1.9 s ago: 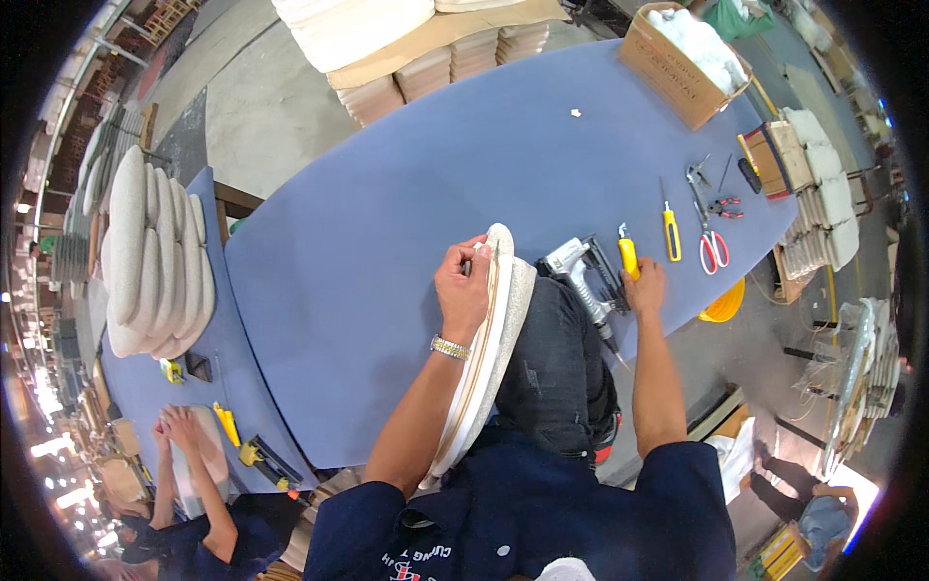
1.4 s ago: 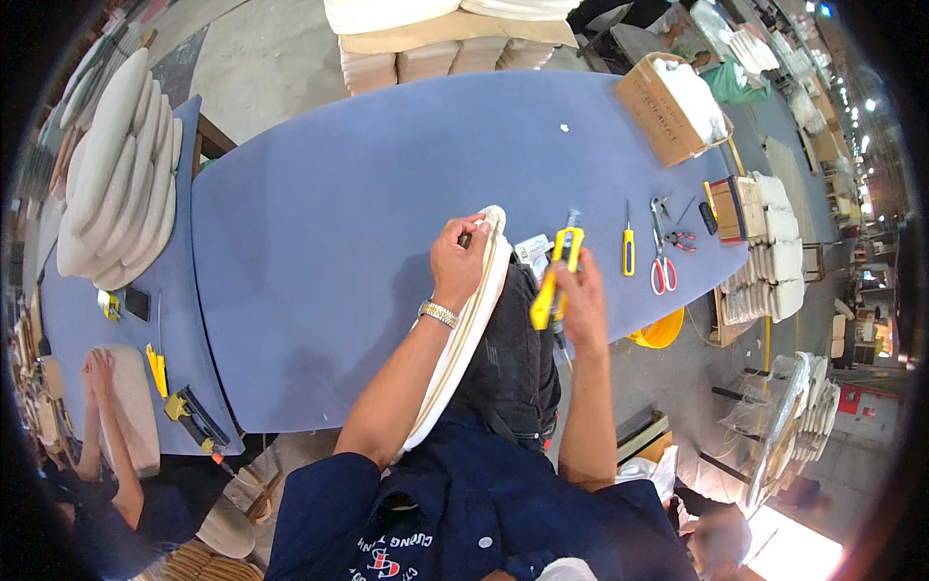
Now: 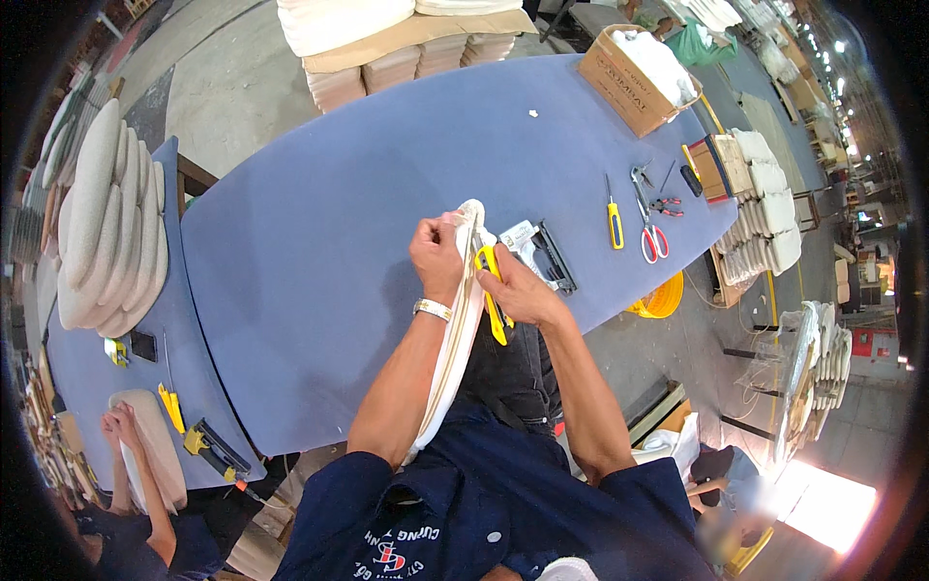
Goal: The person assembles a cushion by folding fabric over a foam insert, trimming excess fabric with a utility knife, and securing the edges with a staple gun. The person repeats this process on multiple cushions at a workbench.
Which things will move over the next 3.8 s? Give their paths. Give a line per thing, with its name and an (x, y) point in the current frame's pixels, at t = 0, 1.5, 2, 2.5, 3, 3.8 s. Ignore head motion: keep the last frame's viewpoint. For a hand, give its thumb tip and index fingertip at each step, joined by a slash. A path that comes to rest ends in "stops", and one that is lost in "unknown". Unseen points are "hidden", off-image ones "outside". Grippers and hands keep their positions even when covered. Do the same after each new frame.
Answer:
beige fabric-covered cushion: (456, 322) (455, 321) (433, 315) (416, 302) (326, 257) (380, 308)
yellow utility knife: (492, 288) (529, 266) (589, 311) (621, 289) (594, 259) (594, 259)
left hand: (451, 214)/(454, 228) (462, 254)/(454, 221) (431, 277)/(418, 250) (402, 273)/(396, 260) (301, 265)/(283, 248) (340, 355)/(355, 344)
right hand: (480, 272)/(492, 268) (508, 272)/(514, 252) (578, 303)/(578, 303) (613, 284)/(620, 275) (539, 258)/(537, 245) (453, 240)/(459, 220)

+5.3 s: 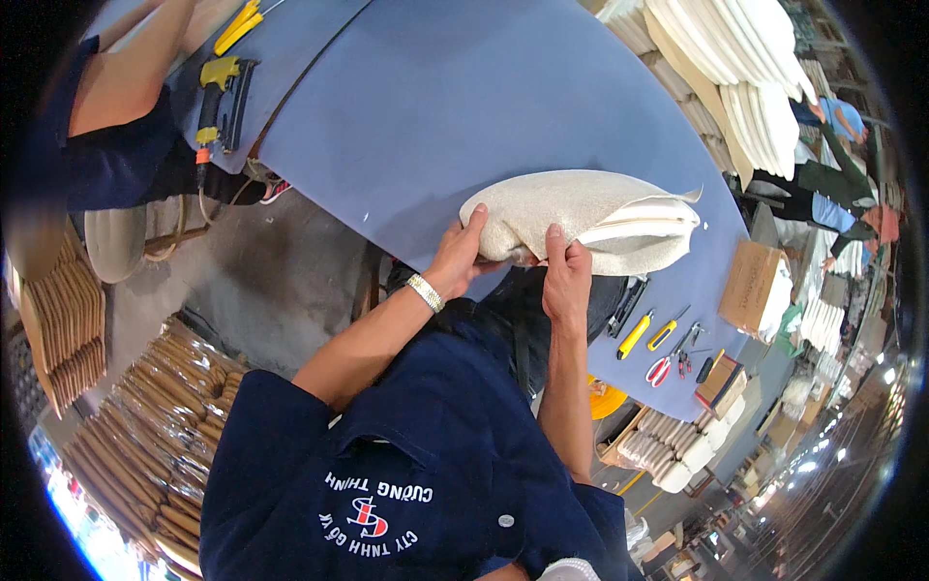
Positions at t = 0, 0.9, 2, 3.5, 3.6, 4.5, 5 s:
beige fabric-covered cushion: (581, 221) (577, 225) (570, 198) (588, 183) (587, 183) (582, 191) (595, 183)
left hand: (484, 205)/(476, 205) (508, 276)/(527, 222) (501, 246)/(521, 214) (494, 227)/(501, 194) (497, 231)/(501, 196) (494, 235)/(493, 200) (495, 221)/(503, 183)
right hand: (556, 226)/(543, 258) (549, 247)/(535, 288) (535, 235)/(523, 259) (535, 185)/(522, 228) (533, 182)/(519, 226) (535, 199)/(522, 238) (538, 198)/(519, 233)

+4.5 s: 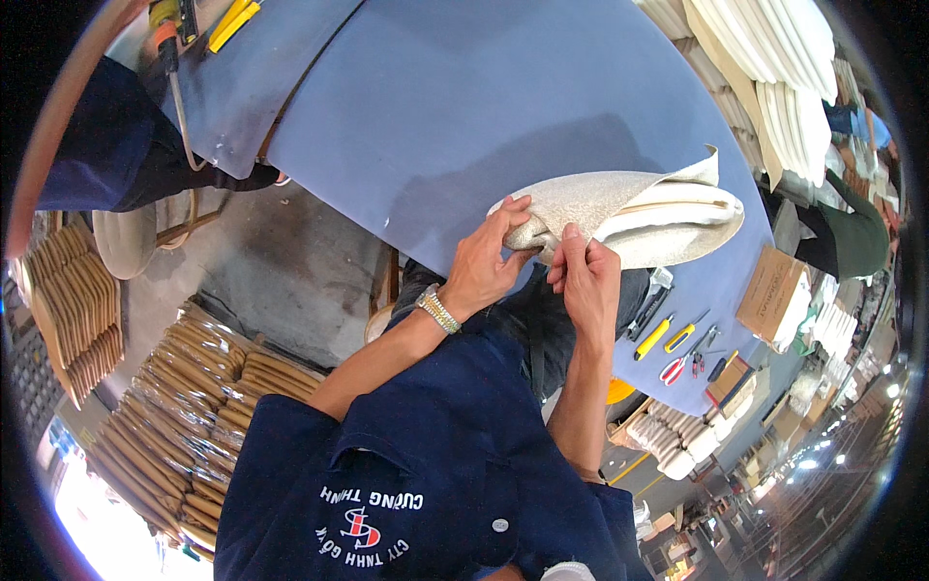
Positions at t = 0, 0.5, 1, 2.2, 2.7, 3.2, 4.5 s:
beige fabric-covered cushion: (620, 215) (635, 206) (631, 180) (621, 222) stops
silver pneumatic staple gun: (652, 301) (652, 301) (652, 301) (653, 304) (675, 344) (582, 316) (548, 314)
left hand: (523, 251)/(524, 217) (525, 238)/(536, 200) (519, 219)/(529, 181) (542, 262)/(534, 208) (543, 272)/(535, 216) (531, 275)/(540, 216) (523, 275)/(538, 212)
right hand: (570, 223)/(553, 262) (573, 221)/(550, 254) (557, 204)/(534, 230) (637, 303)/(650, 301) (656, 347)/(668, 342) (553, 333)/(572, 310) (529, 319)/(548, 300)

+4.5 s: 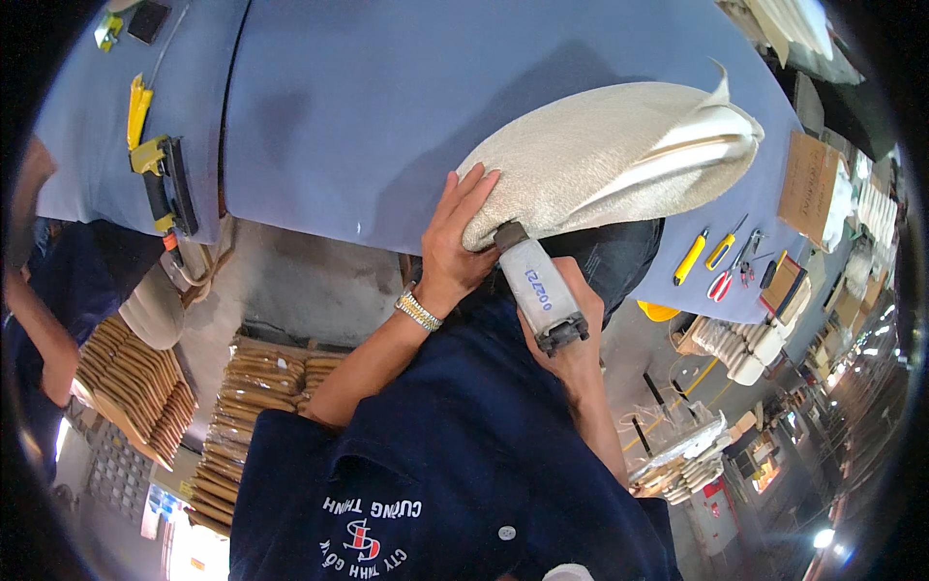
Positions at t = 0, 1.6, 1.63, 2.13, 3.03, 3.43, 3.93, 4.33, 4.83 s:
beige fabric-covered cushion: (607, 157) (577, 205) (561, 218) (531, 246) (556, 233) (560, 232) (570, 228) (563, 230) (559, 224)
silver pneumatic staple gun: (540, 290) (670, 247) stops
left hand: (511, 242)/(500, 174) (441, 307)/(446, 246) (417, 321)/(418, 260) (530, 309)/(567, 235) (537, 286)/(603, 243) (535, 284)/(600, 246) (523, 279)/(599, 241) (529, 286)/(603, 253) (532, 274)/(607, 251)
right hand: (522, 298)/(538, 273) (694, 196)/(680, 205) (679, 203)/(668, 212) (598, 271)/(604, 280) (609, 270)/(608, 286) (597, 273)/(595, 287) (601, 272)/(602, 286) (599, 272)/(596, 287) (597, 252)/(593, 271)

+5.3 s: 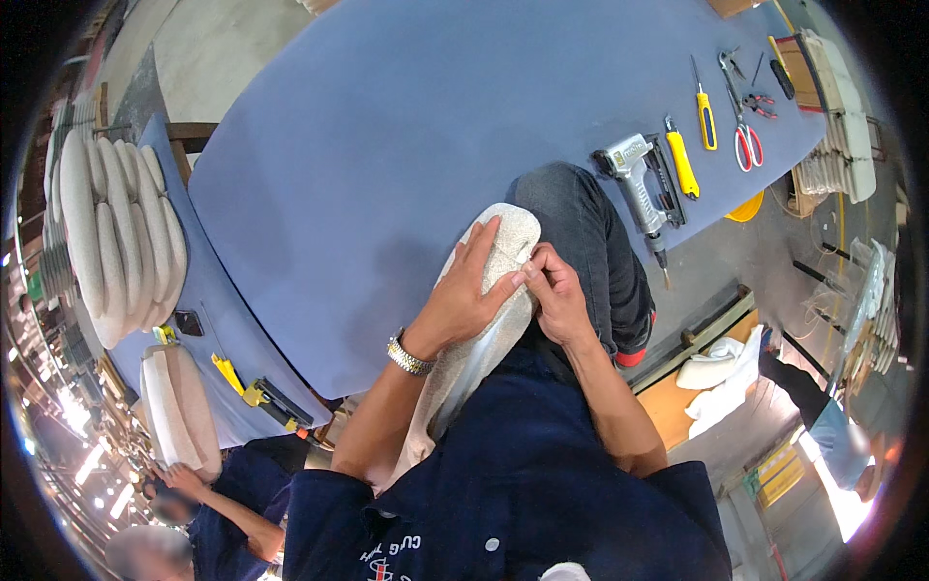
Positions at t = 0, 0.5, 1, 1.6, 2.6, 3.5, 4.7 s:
beige fabric-covered cushion: (464, 331) (478, 304) (467, 310) (464, 316) (457, 300) (462, 317) (465, 313)
silver pneumatic staple gun: (642, 182) (642, 182) (643, 168) (589, 304) (558, 280) (578, 286) (581, 303)
left hand: (517, 279)/(491, 221) (522, 278)/(488, 226) (533, 273)/(504, 221) (528, 280)/(502, 222) (508, 277)/(479, 211) (511, 280)/(476, 232) (522, 289)/(489, 233)
right hand: (522, 268)/(527, 281) (539, 279)/(538, 281) (643, 194)/(659, 162) (581, 331)/(588, 300) (553, 303)/(553, 268) (565, 314)/(574, 280) (570, 336)/(570, 293)

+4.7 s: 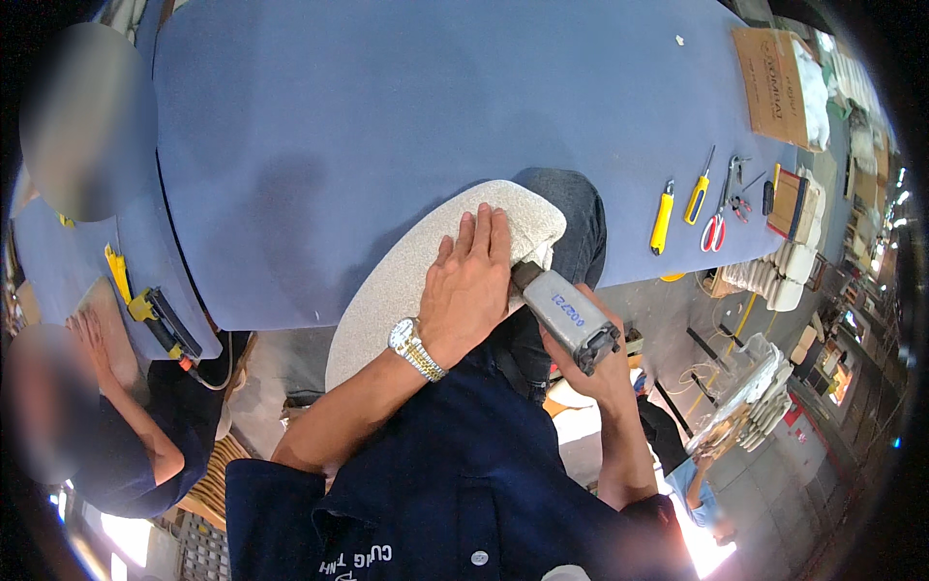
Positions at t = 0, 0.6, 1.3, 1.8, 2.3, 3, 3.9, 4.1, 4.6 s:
beige fabric-covered cushion: (433, 283) hidden hidden hidden hidden hidden hidden (410, 328) (438, 310)
silver pneumatic staple gun: (566, 315) hidden hidden hidden hidden hidden hidden (555, 229) (554, 263)
left hand: (499, 278)/(492, 212) (454, 227)/(447, 193) (374, 283)/(360, 257) (377, 280)/(368, 257) (377, 282)/(365, 260) (391, 297)/(368, 270) (428, 348)/(397, 303) (407, 333)/(411, 284) (478, 242)/(468, 192)
right hand: (540, 341)/(554, 301) (373, 290)/(364, 258) (306, 397)/(294, 377) (293, 368)/(280, 347) (288, 356)/(274, 335) (293, 342)/(276, 322) (338, 272)/(319, 241) (524, 261)/(531, 228) (534, 293)/(539, 267)

